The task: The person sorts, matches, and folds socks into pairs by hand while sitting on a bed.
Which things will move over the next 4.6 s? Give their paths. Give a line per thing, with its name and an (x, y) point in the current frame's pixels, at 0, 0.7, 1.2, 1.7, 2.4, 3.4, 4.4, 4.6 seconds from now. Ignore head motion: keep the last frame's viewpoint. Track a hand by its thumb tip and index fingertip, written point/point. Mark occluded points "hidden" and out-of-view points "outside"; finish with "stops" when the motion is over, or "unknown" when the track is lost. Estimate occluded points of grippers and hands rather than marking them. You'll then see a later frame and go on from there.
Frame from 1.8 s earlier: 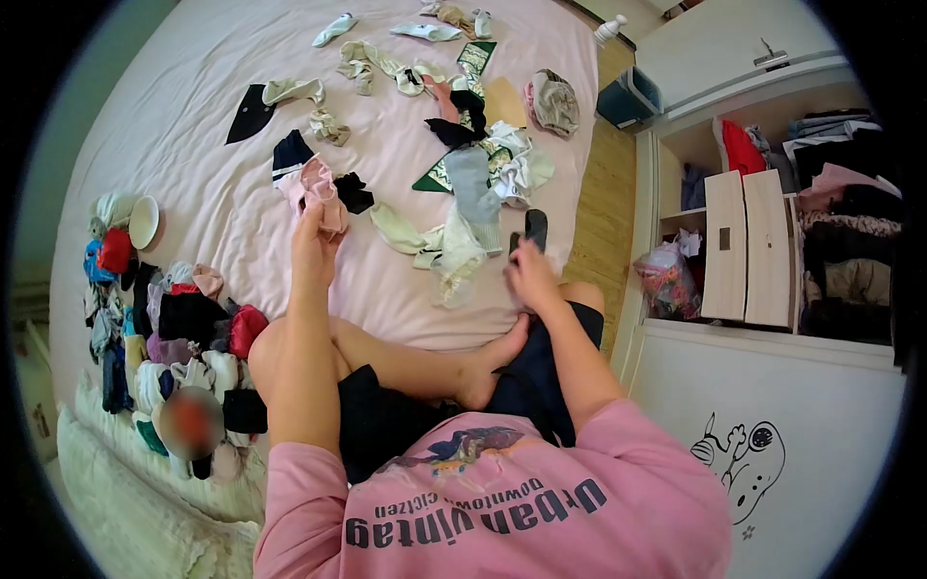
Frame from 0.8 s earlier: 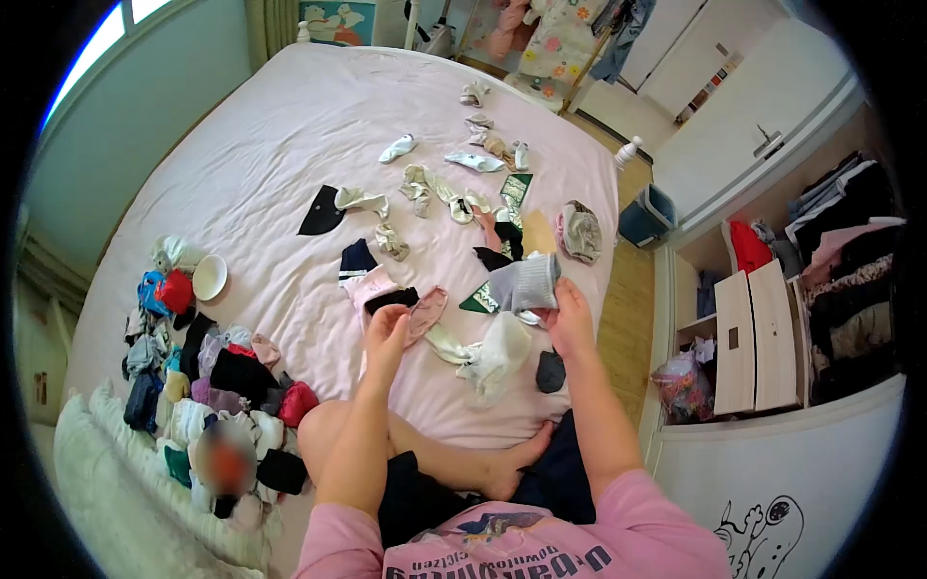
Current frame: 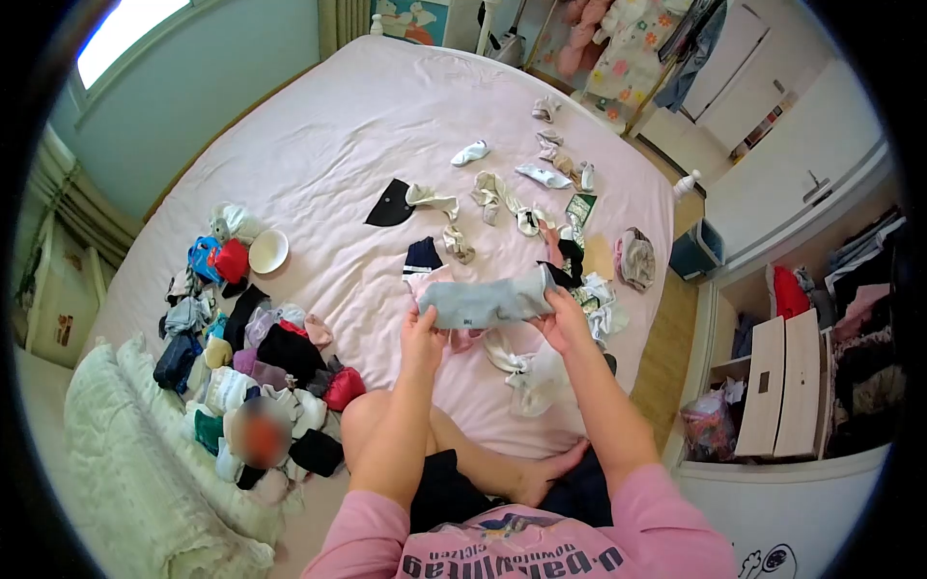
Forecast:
light gray ribbed sock: (487, 301) (485, 266) stops
white sock with purple cuff: (587, 177) (587, 177) (587, 177) (554, 143) (466, 154) (481, 410) (483, 395) (483, 395)
white sock with purple cuff: (469, 152) (469, 152) (469, 152) (469, 152) (452, 158) (531, 451) (510, 434) (523, 420)
left hand: (430, 307)/(424, 297) (492, 361)/(475, 330) (491, 354)/(478, 320) (492, 354)/(479, 321) (490, 351)/(479, 320) (473, 386)/(483, 377) (491, 453)/(502, 425) (503, 430)/(503, 411)
right hand: (547, 287)/(539, 283) (560, 229)/(561, 226) (582, 196)/(584, 189) (562, 131)/(566, 126) (479, 146)/(480, 146) (582, 434)/(571, 426) (519, 436)/(522, 424) (543, 415)/(534, 411)

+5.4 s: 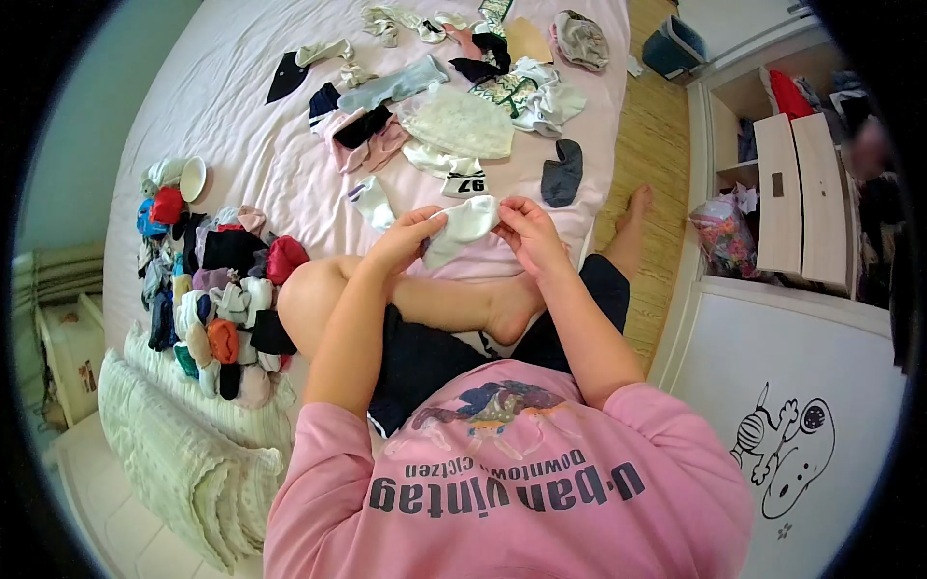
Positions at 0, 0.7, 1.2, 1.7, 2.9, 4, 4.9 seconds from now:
white sock with purple cuff: (372, 203) (372, 203) (372, 203) (372, 203) (455, 233) (456, 218) (511, 224)
white sock with purple cuff: (462, 227) (477, 218) (470, 206) (469, 222) (458, 246) stops
left hand: (442, 212)/(454, 217) (437, 217)/(443, 206) (411, 197)/(411, 189) (432, 218)/(432, 211) (427, 224)/(423, 206) (393, 212)/(394, 205) (436, 243)/(437, 243)
right hand: (505, 208)/(503, 201) (533, 201)/(542, 186) (549, 192)/(561, 188) (531, 210)/(539, 207) (477, 233)/(462, 221) (541, 200)/(520, 198) (575, 222)/(567, 226)

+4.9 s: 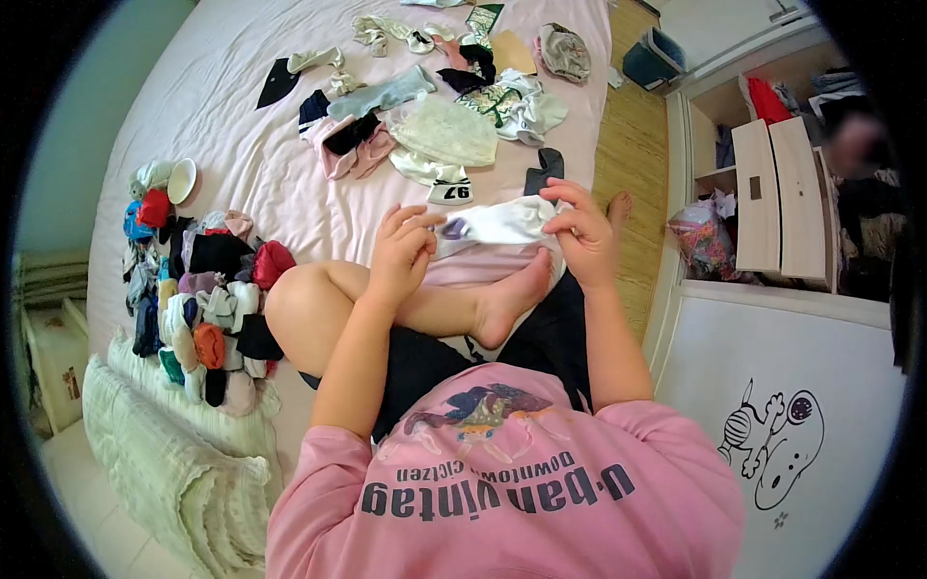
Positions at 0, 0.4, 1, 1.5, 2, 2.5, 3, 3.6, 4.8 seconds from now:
white sock with purple cuff: (500, 223) (543, 238) (474, 230) (484, 229) (445, 249) (458, 264) (469, 263) (469, 266) (474, 255)
white sock with purple cuff: (449, 248) (449, 248) (449, 248) (479, 244) (452, 268) (464, 281) (480, 284) (478, 280) (475, 266)
left hand: (424, 245)/(426, 244) (463, 260)/(461, 231) (439, 237)/(430, 224) (491, 232)/(487, 204) (418, 214)/(440, 207) (453, 258)/(446, 229) (441, 243)/(462, 241) (460, 258)/(465, 252) (459, 260)/(457, 254)
right hand: (559, 223)/(552, 226) (551, 221)/(548, 217) (507, 213)/(514, 211) (496, 215)/(493, 180) (463, 263)/(450, 230) (466, 253)/(454, 228) (487, 245)/(474, 225) (486, 266)/(481, 251) (486, 267)/(480, 242)

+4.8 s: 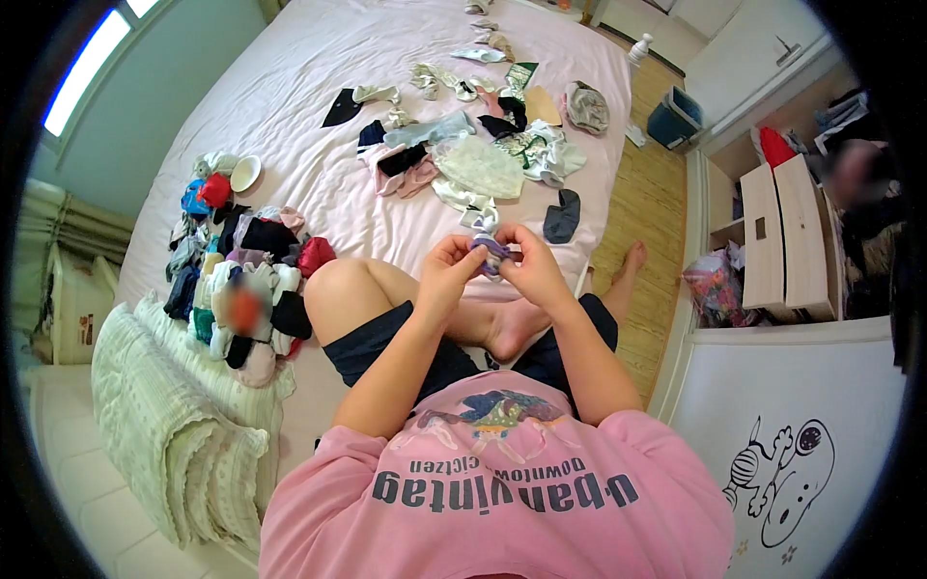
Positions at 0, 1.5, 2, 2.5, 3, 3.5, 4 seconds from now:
white sock with purple cuff: (492, 253) (471, 290) (392, 291) (319, 296) (271, 300) (278, 311) (278, 311)
white sock with purple cuff: (492, 261) (470, 292) (392, 295) (318, 298) (271, 300) (278, 311) (278, 311)
left hand: (479, 248)/(478, 245) (466, 287)/(469, 269) (369, 299)/(363, 286) (262, 311)/(252, 314) (260, 316)/(262, 329) (347, 428)/(325, 421) (338, 420)/(318, 415)
right hand: (501, 261)/(497, 240) (475, 259)/(477, 264) (411, 272)/(406, 262) (417, 275)/(411, 268) (436, 286)/(431, 282) (458, 287)/(454, 283) (468, 284)/(466, 279)

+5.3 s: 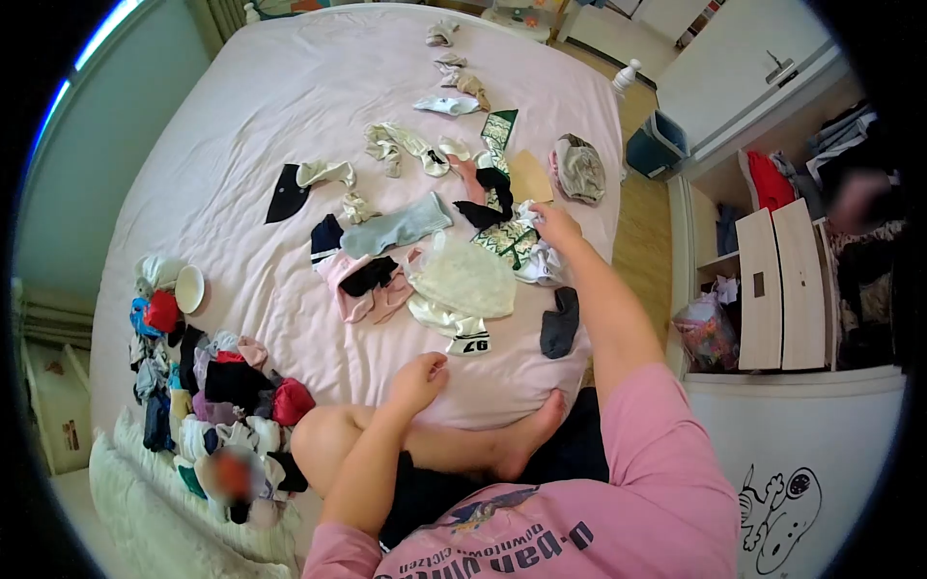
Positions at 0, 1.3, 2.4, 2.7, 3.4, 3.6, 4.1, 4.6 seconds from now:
white sock bundle with light blue marking: (529, 216) (467, 363) (445, 347) (455, 359) (460, 363) (461, 361) (435, 364) (408, 336)
left hand: (448, 372)/(442, 361) (451, 388)/(459, 358) (445, 385)/(439, 339) (441, 384)/(437, 344) (439, 382)/(437, 349) (439, 382)/(437, 349) (407, 354)/(425, 347) (398, 372)/(400, 351)
right hand: (540, 219)/(543, 209) (507, 344)/(496, 337) (479, 357)/(465, 340) (468, 373)/(468, 349) (463, 378)/(465, 344) (463, 375)/(464, 344) (451, 376)/(441, 369) (435, 353)/(429, 345)

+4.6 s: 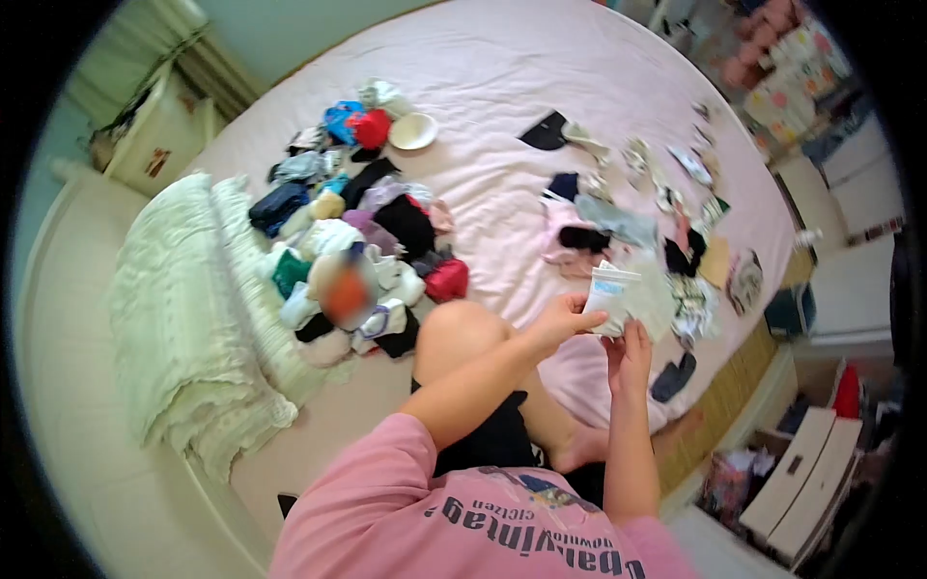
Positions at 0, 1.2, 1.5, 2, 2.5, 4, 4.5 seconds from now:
light gray ribbed sock: (617, 220) (617, 220) (617, 220) (617, 220) (612, 210) (647, 217) (647, 217)
dusty pink sock: (578, 265) (578, 265) (578, 265) (578, 265) (585, 197) (627, 205) (627, 205)
white sock bundle with light blue marking: (614, 298) (355, 101) stops
beige ankle sock: (702, 111) (702, 111) (702, 111) (702, 111) (702, 111) (544, 350) (562, 342)
beige ankle sock: (704, 140) (704, 140) (704, 140) (704, 140) (701, 136) (622, 325) (592, 307)
black sock: (584, 239) (584, 239) (584, 239) (584, 239) (577, 147) (631, 161) (631, 161)
pale pink sock: (559, 229) (559, 229) (559, 229) (559, 229) (549, 162) (603, 168) (603, 168)
left hand: (604, 315)/(609, 303) (376, 106)/(362, 107) (560, 267)/(559, 264) (571, 276)/(590, 261) (586, 211)/(583, 187) (590, 338)/(598, 325) (582, 334)/(594, 317)
right hand: (629, 323)/(625, 315) (531, 308)/(524, 326) (572, 279)/(567, 287) (710, 181)/(711, 184) (699, 137)/(703, 133) (678, 322)/(666, 314) (578, 389)/(581, 372)

